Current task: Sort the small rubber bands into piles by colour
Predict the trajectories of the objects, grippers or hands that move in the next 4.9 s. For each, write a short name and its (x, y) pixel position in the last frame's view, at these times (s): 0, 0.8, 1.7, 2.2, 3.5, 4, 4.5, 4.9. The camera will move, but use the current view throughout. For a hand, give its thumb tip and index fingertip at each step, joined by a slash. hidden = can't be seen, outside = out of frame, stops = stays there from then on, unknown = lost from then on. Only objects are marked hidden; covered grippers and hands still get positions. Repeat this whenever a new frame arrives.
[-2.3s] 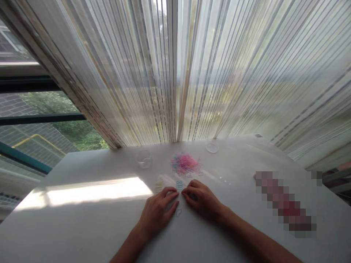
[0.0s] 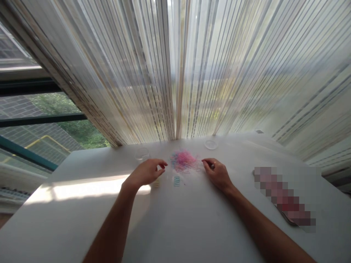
yellow rubber band: hidden hidden hidden hidden (173, 157) (155, 180) (155, 186) (156, 187)
left hand: (165, 170)/(168, 168) (172, 168)/(171, 170) (170, 158)/(170, 158) (171, 157)/(171, 158) (171, 158)/(172, 157) (153, 180)/(154, 180) (150, 188)/(153, 189) (151, 188)/(153, 189)

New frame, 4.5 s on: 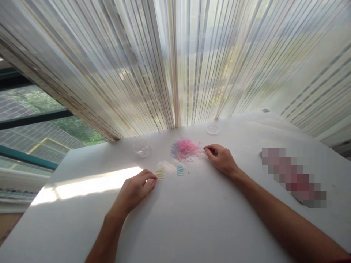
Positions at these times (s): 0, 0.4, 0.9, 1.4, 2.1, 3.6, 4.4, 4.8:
left hand: (153, 181)/(156, 181) (153, 181)/(156, 181) (153, 181)/(156, 180) (176, 165)/(176, 163) (185, 152)/(185, 151) (153, 180)/(155, 179) (154, 179)/(157, 176) (155, 177)/(157, 175)
right hand: (206, 150)/(204, 151) (206, 150)/(204, 151) (206, 150)/(204, 151) (206, 152)/(203, 152) (205, 151)/(204, 152) (206, 151)/(204, 152) (206, 151)/(204, 152) (196, 152)/(195, 152)

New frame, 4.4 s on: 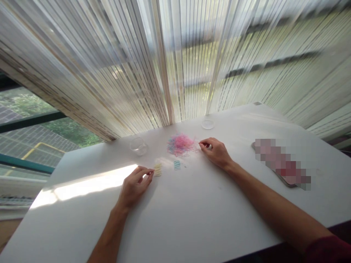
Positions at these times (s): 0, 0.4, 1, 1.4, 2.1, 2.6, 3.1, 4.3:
yellow rubber band: hidden hidden hidden hidden (171, 171) (168, 176) (159, 174) (157, 175)
left hand: (152, 174)/(154, 172) (153, 173)/(155, 171) (153, 173)/(154, 170) (153, 173)/(155, 170) (163, 177)/(163, 170) (164, 181)/(167, 177) (156, 176)/(158, 174) (154, 177)/(154, 176)
right hand: (201, 145)/(199, 146) (192, 146)/(191, 147) (191, 146)/(190, 146) (192, 146)/(190, 147) (175, 170)/(174, 172) (173, 177)/(171, 178) (176, 174)/(173, 176) (185, 155)/(183, 157)

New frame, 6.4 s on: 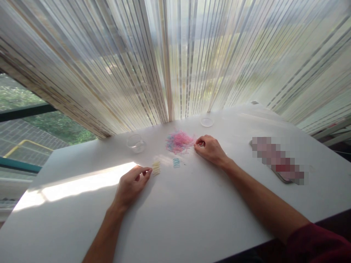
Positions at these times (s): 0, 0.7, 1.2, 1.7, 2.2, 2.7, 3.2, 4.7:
yellow rubber band: hidden hidden hidden hidden (169, 173) (158, 174) (155, 177) hidden
left hand: (150, 172)/(151, 172) (150, 172)/(152, 172) (150, 172)/(152, 172) (150, 172)/(152, 172) (163, 178)/(164, 170) (155, 177)/(157, 175) (151, 179)/(152, 179) (152, 175)/(153, 175)
right hand: (196, 145)/(197, 146) (197, 145)/(196, 145) (197, 145)/(196, 146) (197, 142)/(196, 144) (172, 173)/(171, 175) (172, 174)/(169, 174) (178, 163)/(174, 163) (193, 143)/(191, 142)

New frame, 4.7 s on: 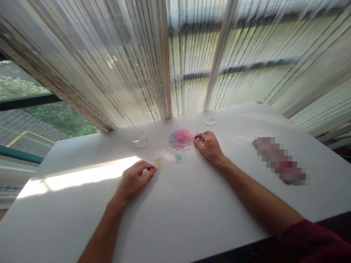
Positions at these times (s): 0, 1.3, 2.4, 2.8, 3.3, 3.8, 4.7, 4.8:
yellow rubber band: hidden hidden (172, 169) (171, 170) (170, 172) (158, 173) hidden hidden
left hand: (154, 170)/(155, 170) (158, 171)/(158, 170) (167, 174)/(168, 167) (165, 174)/(168, 171) (166, 175)/(168, 173) (154, 174)/(156, 172) stops
right hand: (195, 140)/(194, 139) (197, 140)/(196, 140) (177, 168)/(175, 171) (177, 169)/(176, 171) (177, 170)/(176, 172) (195, 143)/(194, 144) (193, 142)/(192, 143) (191, 144)/(190, 145)

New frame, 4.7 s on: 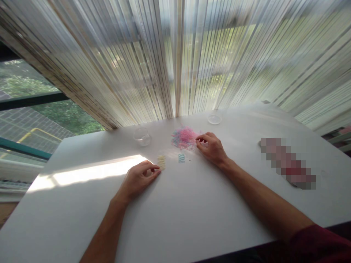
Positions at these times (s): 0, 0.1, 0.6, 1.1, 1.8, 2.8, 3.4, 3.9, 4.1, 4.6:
right hand: (198, 141)/(196, 142) (196, 143)/(194, 144) (189, 145)/(188, 146) (194, 141)/(191, 140) (192, 150)/(182, 150) (194, 146)/(188, 147) (197, 146)/(192, 148) (208, 135)/(203, 134) (198, 141)/(197, 140) (197, 140)/(196, 139)

